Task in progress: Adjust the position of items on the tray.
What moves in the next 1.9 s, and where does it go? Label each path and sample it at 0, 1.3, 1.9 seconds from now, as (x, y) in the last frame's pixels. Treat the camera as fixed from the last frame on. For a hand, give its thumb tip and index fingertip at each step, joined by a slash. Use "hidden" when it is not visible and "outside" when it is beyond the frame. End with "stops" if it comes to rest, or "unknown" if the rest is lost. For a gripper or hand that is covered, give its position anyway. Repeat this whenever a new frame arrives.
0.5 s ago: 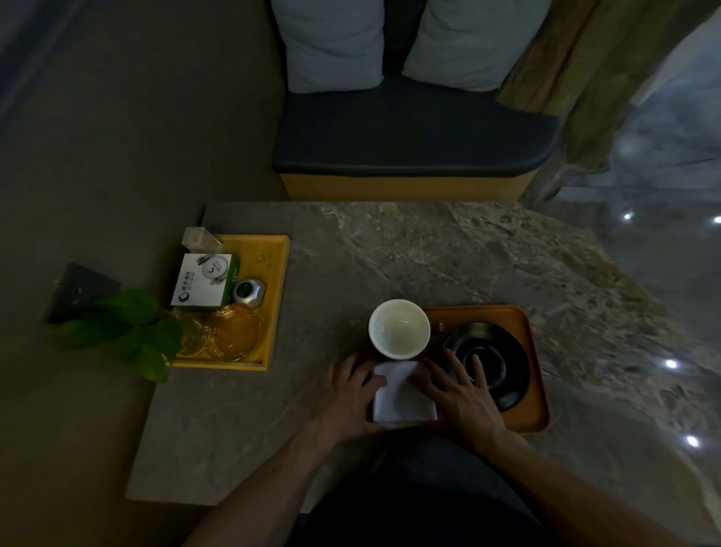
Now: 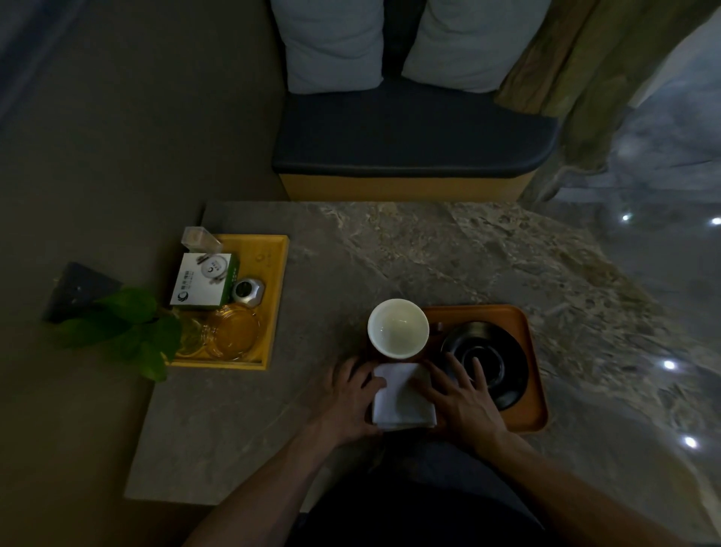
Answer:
right hand: (425, 427)/(411, 375) (420, 425)/(413, 372) (421, 437)/(422, 401)

